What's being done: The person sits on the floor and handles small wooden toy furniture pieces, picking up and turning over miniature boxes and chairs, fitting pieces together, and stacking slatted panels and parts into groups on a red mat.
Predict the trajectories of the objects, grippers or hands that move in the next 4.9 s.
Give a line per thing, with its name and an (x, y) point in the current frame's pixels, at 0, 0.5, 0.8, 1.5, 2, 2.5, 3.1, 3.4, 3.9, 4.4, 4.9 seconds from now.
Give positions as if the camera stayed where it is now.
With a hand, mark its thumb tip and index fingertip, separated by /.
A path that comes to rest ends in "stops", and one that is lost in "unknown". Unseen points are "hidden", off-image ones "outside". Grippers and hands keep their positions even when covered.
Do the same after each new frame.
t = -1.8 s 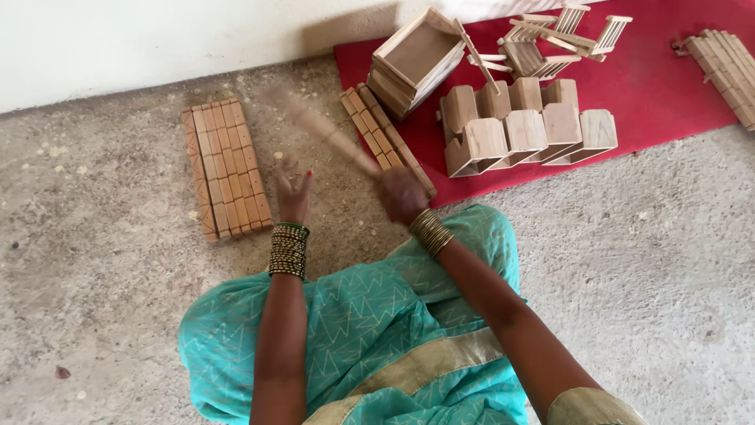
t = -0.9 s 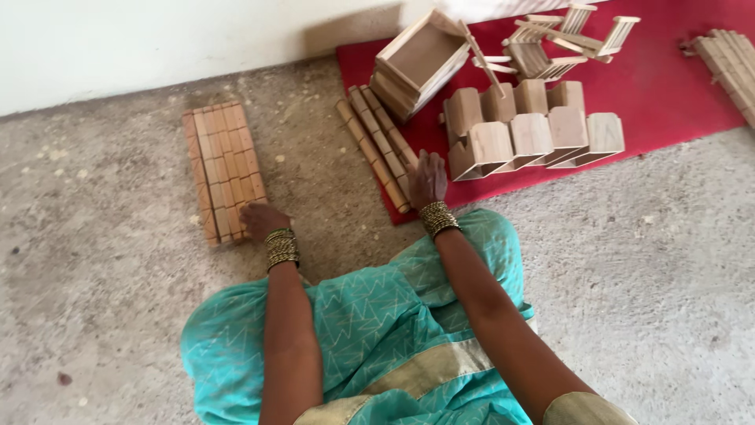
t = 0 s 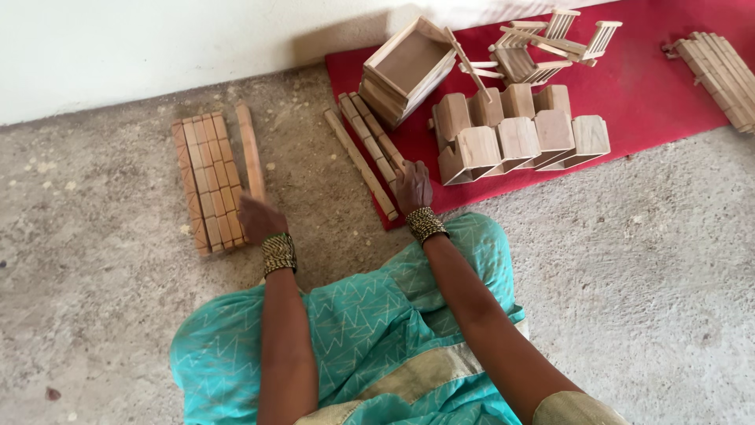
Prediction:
notched wooden stick: (251, 159) (288, 197) (273, 181) (263, 190) (377, 137) (380, 136) (391, 152) stops
notched wooden stick: (232, 176) (232, 176) (232, 176) (232, 176) (228, 176) (234, 167) (283, 186) (303, 205) (286, 209) (260, 212) (370, 144)
left hand: (264, 199)/(235, 188) (266, 174)/(249, 161) (276, 176)/(265, 164) (215, 162)/(240, 162) (244, 214)/(221, 212) (258, 217)/(223, 210) (262, 175)/(242, 170) (266, 189)/(269, 188) (279, 188)/(274, 186) (170, 194)/(192, 183) (249, 220)/(219, 221)
right hand: (395, 165)/(404, 155) (326, 179)/(327, 161) (265, 182)/(268, 172) (308, 219)/(320, 205) (384, 158)/(402, 156) (383, 149)/(396, 140) (357, 156)/(352, 160) (281, 193)/(271, 184) (301, 218)/(305, 201) (325, 224)/(332, 213) (380, 174)/(395, 170)

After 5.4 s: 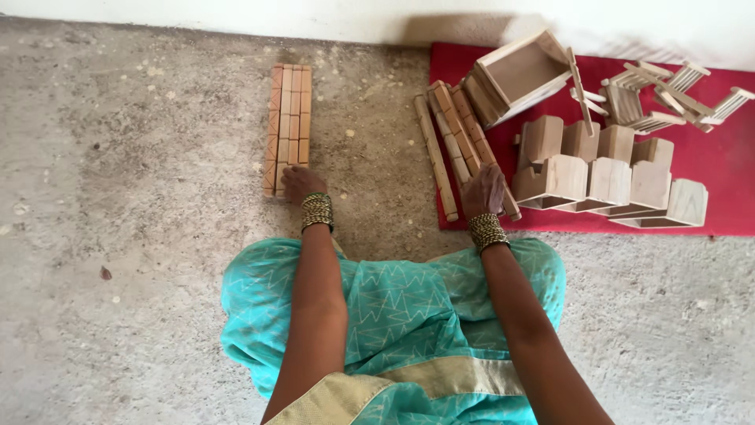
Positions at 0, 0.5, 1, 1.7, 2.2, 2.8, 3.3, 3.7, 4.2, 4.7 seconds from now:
notched wooden stick: (304, 131) (316, 128) (314, 125) (392, 160) (357, 169) (432, 128) (478, 132) (488, 139) stops
pale notched wooden stick: (284, 130) (284, 130) (284, 130) (284, 130) (284, 130) (284, 130) (285, 125) (286, 122) (289, 125) (300, 138)
notched wooden stick: (294, 131) (294, 131) (294, 131) (294, 131) (294, 131) (294, 131) (298, 126) (302, 121) (309, 123) (324, 136)
left hand: (313, 171)/(289, 165) (314, 169)/(297, 162) (310, 160)/(290, 151) (393, 165)/(385, 143) (351, 155)/(353, 144) (311, 129)/(295, 128) (307, 172)/(284, 163) (292, 161)/(270, 161) (317, 176)/(278, 161) (341, 185)/(293, 178)
right hand: (470, 175)/(483, 160) (466, 173)/(475, 161) (465, 172)/(472, 161) (413, 151)/(374, 145) (356, 186)/(362, 172) (456, 178)/(466, 175) (485, 165)/(507, 160) (498, 159)/(510, 160) (500, 161)/(509, 162) (500, 167)/(507, 166)

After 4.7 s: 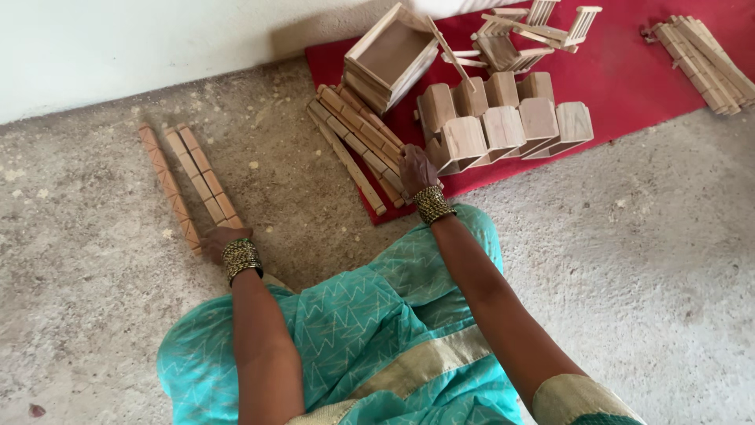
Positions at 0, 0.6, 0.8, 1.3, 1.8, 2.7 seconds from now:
notched wooden stick: (380, 130) (387, 135) (387, 135) (393, 143) stops
pale notched wooden stick: (201, 189) (189, 179) (196, 161) (291, 208) (287, 212) (331, 141)
notched wooden stick: (211, 184) (217, 199) (217, 199) (217, 199) (217, 199) (209, 194)
left hand: (253, 224)/(200, 236) (220, 212)/(195, 226) (204, 210)/(175, 202) (252, 191)/(245, 196) (246, 176)/(245, 166) (237, 187)/(212, 196)
right hand: (396, 152)/(401, 149) (400, 156)/(406, 154) (401, 156)/(406, 155) (361, 163)/(362, 164) (305, 235)/(313, 218) (368, 184)/(373, 178)

